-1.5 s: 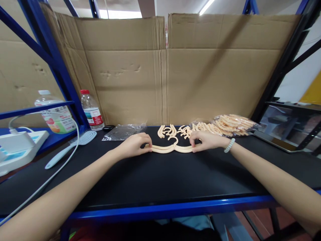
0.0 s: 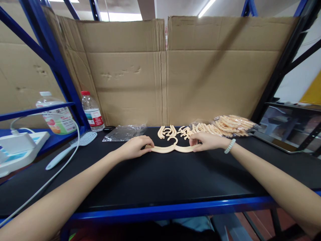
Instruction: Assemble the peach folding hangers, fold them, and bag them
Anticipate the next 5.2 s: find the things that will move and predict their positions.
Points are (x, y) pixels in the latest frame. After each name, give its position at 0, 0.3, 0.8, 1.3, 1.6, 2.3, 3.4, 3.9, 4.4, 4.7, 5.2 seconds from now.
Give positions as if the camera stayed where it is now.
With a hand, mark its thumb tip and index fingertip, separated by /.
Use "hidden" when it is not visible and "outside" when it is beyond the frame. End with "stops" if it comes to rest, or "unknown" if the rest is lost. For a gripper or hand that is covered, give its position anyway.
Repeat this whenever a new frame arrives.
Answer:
right hand: (195, 150)/(194, 148) (195, 151)/(193, 148) (195, 150)/(193, 148) (196, 150)/(193, 148) (195, 150)/(193, 148) (195, 150)/(194, 148) (196, 151)/(193, 148) (196, 150)/(194, 148) (196, 150)/(194, 148) (196, 150)/(194, 148) (190, 143)/(191, 142)

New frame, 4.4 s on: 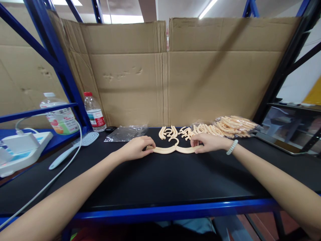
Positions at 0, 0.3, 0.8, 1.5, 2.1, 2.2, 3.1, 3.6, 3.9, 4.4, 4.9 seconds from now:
peach hanger arm: hidden hidden hidden (161, 131) (160, 129) (160, 129) (156, 140) (159, 150) (159, 151) (160, 154) (161, 154)
peach hanger hook: hidden hidden hidden (167, 131) (172, 121) (174, 123) (181, 139) (182, 141) stops
left hand: (153, 149)/(154, 150) (153, 149)/(154, 150) (153, 149)/(155, 150) (160, 134)/(159, 132) (159, 134)/(157, 131) (160, 133)/(157, 130) (166, 147)/(162, 144) (168, 154)/(163, 154) (167, 155)/(162, 155) (167, 156)/(164, 158) (168, 156)/(163, 158)
right hand: (198, 151)/(195, 149) (197, 151)/(195, 149) (192, 144)/(192, 143) (169, 136)/(168, 135) (173, 120)/(172, 121) (176, 117)/(174, 119) (178, 142)/(182, 139) (177, 148)/(178, 146) (176, 151)/(176, 151) (175, 153)/(178, 153) (175, 154)/(178, 151)

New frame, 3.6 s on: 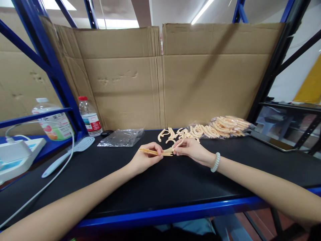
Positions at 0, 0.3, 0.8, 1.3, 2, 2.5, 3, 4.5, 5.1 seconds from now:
peach hanger arm: (156, 153) (156, 154) (157, 157) (157, 157) (155, 152) (156, 151) (153, 150) (151, 150) (150, 149)
peach hanger hook: (179, 143) (178, 143) (177, 144) (178, 144) (179, 143) (179, 143) (171, 141) (166, 142) (164, 141)
peach hanger arm: hidden hidden hidden hidden hidden hidden hidden (177, 131) (179, 139)
left hand: (165, 156)/(159, 156) (164, 157)/(159, 158) (164, 158)/(161, 161) (165, 159)/(160, 161) (167, 157)/(160, 153) (166, 155)/(160, 150) (170, 156)/(166, 153) stops
right hand: (173, 150)/(175, 148) (172, 153)/(172, 153) (171, 155)/(174, 155) (171, 156)/(174, 154) (171, 154)/(174, 152) (171, 153)/(174, 154) (171, 148)/(169, 146) (183, 124)/(180, 125) (178, 149)/(179, 135)

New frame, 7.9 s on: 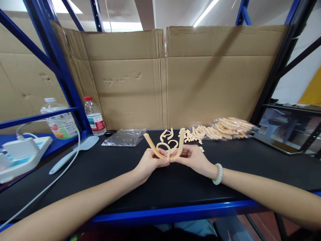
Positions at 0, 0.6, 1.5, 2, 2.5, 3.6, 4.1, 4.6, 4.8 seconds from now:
peach hanger arm: (154, 150) (150, 143) (157, 150) (159, 150) stops
peach hanger hook: (166, 145) (171, 137) (175, 138) (175, 140) stops
peach hanger arm: (181, 147) (186, 143) (190, 150) stops
left hand: (173, 161)/(167, 158) (164, 147)/(160, 146) (151, 149)/(151, 146) (152, 155)/(150, 154) (152, 155)/(151, 155) (154, 155)/(156, 152) stops
right hand: (172, 162)/(170, 156) (181, 148)/(181, 145) (201, 148)/(198, 147) (201, 153)/(200, 152) (201, 154)/(202, 152) (203, 152)/(195, 148) stops

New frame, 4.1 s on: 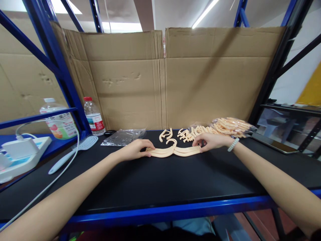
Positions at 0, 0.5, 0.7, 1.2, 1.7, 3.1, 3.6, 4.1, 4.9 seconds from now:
right hand: (201, 151)/(194, 149) (201, 151)/(194, 149) (201, 151)/(195, 150) (202, 151)/(195, 149) (202, 150)/(195, 149) (199, 147)/(194, 147) (199, 146)/(194, 145) (195, 155)/(198, 148) (194, 151)/(199, 147)

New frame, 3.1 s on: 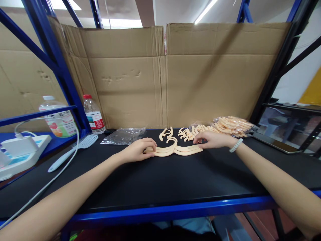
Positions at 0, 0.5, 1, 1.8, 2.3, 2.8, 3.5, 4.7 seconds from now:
peach hanger arm: hidden hidden hidden (162, 134) (162, 134) (160, 135) (166, 130) (158, 146)
peach hanger hook: hidden hidden hidden (167, 132) (167, 132) (170, 127) (174, 120) (185, 137)
left hand: (154, 154)/(154, 154) (155, 154)/(156, 153) (154, 154)/(154, 154) (155, 153)/(155, 153) (160, 133)/(160, 132) (164, 135)/(162, 134) (168, 130)/(165, 130) (166, 149)/(161, 148)
right hand: (200, 146)/(195, 146) (200, 145)/(195, 144) (195, 154)/(199, 147) (195, 150)/(199, 146) (175, 131)/(173, 132) (166, 133)/(165, 132) (174, 123)/(174, 123) (180, 147)/(182, 141)

